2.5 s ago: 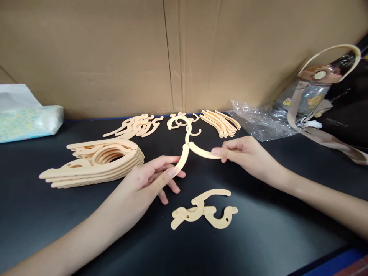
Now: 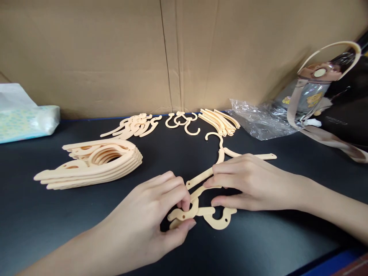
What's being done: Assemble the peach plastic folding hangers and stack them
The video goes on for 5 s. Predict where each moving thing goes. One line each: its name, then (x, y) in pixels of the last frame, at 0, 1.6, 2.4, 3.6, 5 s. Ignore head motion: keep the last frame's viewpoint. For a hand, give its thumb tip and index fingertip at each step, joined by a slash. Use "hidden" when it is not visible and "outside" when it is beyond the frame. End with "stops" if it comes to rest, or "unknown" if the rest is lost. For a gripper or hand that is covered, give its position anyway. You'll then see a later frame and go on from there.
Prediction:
peach folding hanger: (222, 151) (222, 151) (222, 151) (209, 173) (205, 183)
peach notched hanger end piece: (194, 199) (203, 220) (199, 206) (172, 189) (178, 192)
left hand: (187, 215)/(184, 216) (197, 249)/(209, 237) (185, 205)/(192, 213) (173, 188)/(167, 201) (180, 195)/(170, 207)
right hand: (213, 201)/(209, 192) (208, 222)/(185, 209) (210, 213)/(205, 210) (206, 180)/(203, 180) (204, 187)/(201, 187)

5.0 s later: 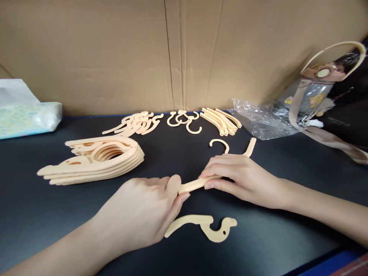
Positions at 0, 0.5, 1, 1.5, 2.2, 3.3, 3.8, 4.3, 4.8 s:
peach folding hanger: (207, 180) (224, 166) (224, 157) (211, 164) (194, 175) (179, 169) (171, 156) stops
peach notched hanger end piece: (179, 189) (184, 177) (188, 165) hidden hidden hidden hidden hidden hidden
peach notched hanger end piece: (205, 222) (205, 222) (205, 222) (205, 222) (205, 222) (249, 197) (246, 174) (238, 176) (230, 179)
left hand: (182, 192)/(171, 204) (184, 210)/(186, 219) (175, 183)/(199, 187) (173, 184)/(191, 174) (179, 176)/(182, 157) (171, 176)/(172, 180) (205, 193)/(209, 181) (208, 186)/(221, 177) (204, 183)/(214, 184)
right hand: (206, 185)/(202, 185) (224, 191)/(217, 173) (223, 168)/(215, 159) (213, 166)/(210, 157) (214, 187)/(199, 181) (232, 178)/(234, 195) (255, 176)/(246, 178) unknown

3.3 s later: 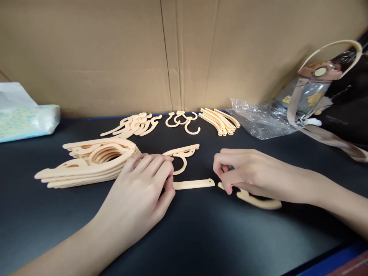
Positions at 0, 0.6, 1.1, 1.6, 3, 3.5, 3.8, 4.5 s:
peach folding hanger: (177, 170) (169, 158) (169, 159) (166, 159) (164, 161) (165, 161) (166, 162) (178, 151)
peach notched hanger end piece: (247, 197) (244, 174) (237, 176) (228, 179) (220, 183) (220, 186) (220, 186) (234, 185)
left hand: (169, 177)/(170, 181) (203, 194)/(207, 181) (206, 187)/(220, 178) (203, 184)/(212, 184) (206, 187)/(207, 196) (206, 188)/(206, 197) (207, 188)/(208, 198) (206, 178)/(210, 175)
right hand: (230, 178)/(232, 196) (253, 176)/(244, 178) unknown

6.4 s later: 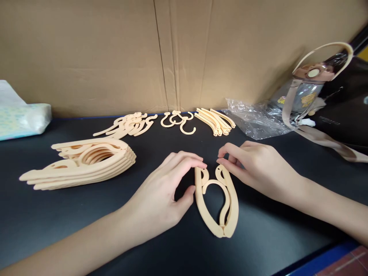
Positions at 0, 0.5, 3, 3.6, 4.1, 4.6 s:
peach folding hanger: (217, 201) (217, 210) (68, 220) stops
left hand: (190, 183)/(206, 170) (210, 214)/(213, 169) unknown
right hand: (222, 159)/(223, 160) (216, 184)/(213, 182) (212, 185)/(204, 182) (155, 129)/(153, 127) (135, 122)/(139, 119) (138, 118)/(139, 120)

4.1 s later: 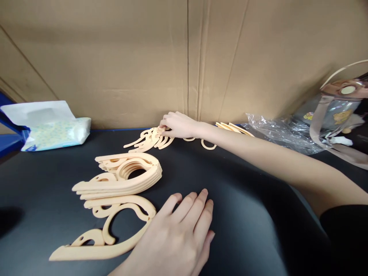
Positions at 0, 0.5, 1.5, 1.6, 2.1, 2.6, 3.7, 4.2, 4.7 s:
pair of peach notched hanger end pieces: (154, 136) (160, 133) (232, 207) (218, 200) (219, 203) (227, 214) (230, 231) stops
peach hanger hook: (206, 146) (206, 146) (206, 146) (206, 146) (206, 146) (210, 138) (228, 210) stops
peach curved hanger arm: hidden hidden hidden hidden hidden hidden hidden (233, 138) (222, 158)
peach curved hanger arm: hidden hidden hidden hidden hidden hidden hidden (231, 128) (219, 150)
left hand: (213, 229)/(213, 205) (213, 226)/(213, 204) (216, 237)/(229, 215) (219, 238)/(227, 214) (211, 231)/(220, 218) (213, 234)/(219, 221) (211, 236)/(220, 211) (213, 235)/(222, 216) (212, 236)/(220, 220)
right hand: (160, 134)/(163, 132) (163, 131)/(164, 133) (232, 189)/(239, 194) (225, 185)/(231, 190) (209, 149)/(212, 146) (214, 142)/(216, 148) (230, 132)/(235, 127) (231, 134)/(231, 125) (219, 159)/(222, 149)

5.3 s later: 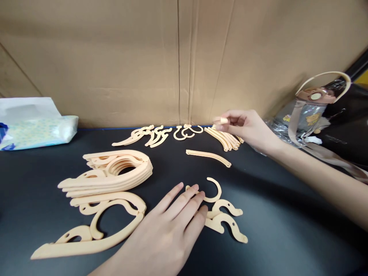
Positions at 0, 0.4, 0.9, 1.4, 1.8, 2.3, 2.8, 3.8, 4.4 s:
peach hanger hook: (212, 199) (212, 199) (212, 199) (212, 199) (212, 199) (213, 201) (209, 191) (217, 179) (226, 139)
peach curved hanger arm: (210, 155) (210, 155) (210, 155) (201, 163) (204, 165) (204, 165) (204, 165) (204, 165) (222, 163)
peach curved hanger arm: (223, 121) (213, 131) (205, 147) (201, 158) stops
left hand: (197, 224)/(207, 210) (197, 226)/(208, 211) (197, 224)/(206, 209) (197, 225)/(208, 211) (195, 224)/(209, 208) (194, 213)/(196, 209) (191, 208)/(200, 210) (201, 193)/(197, 198) (212, 176)/(211, 173)
right hand: (212, 128)/(213, 128) (215, 133)/(209, 133) (210, 149)/(206, 149) (204, 163)/(199, 156) (208, 156)/(203, 150) (226, 190)/(212, 191) (217, 192)/(216, 193) (233, 178)/(253, 194) (227, 165)/(225, 166)

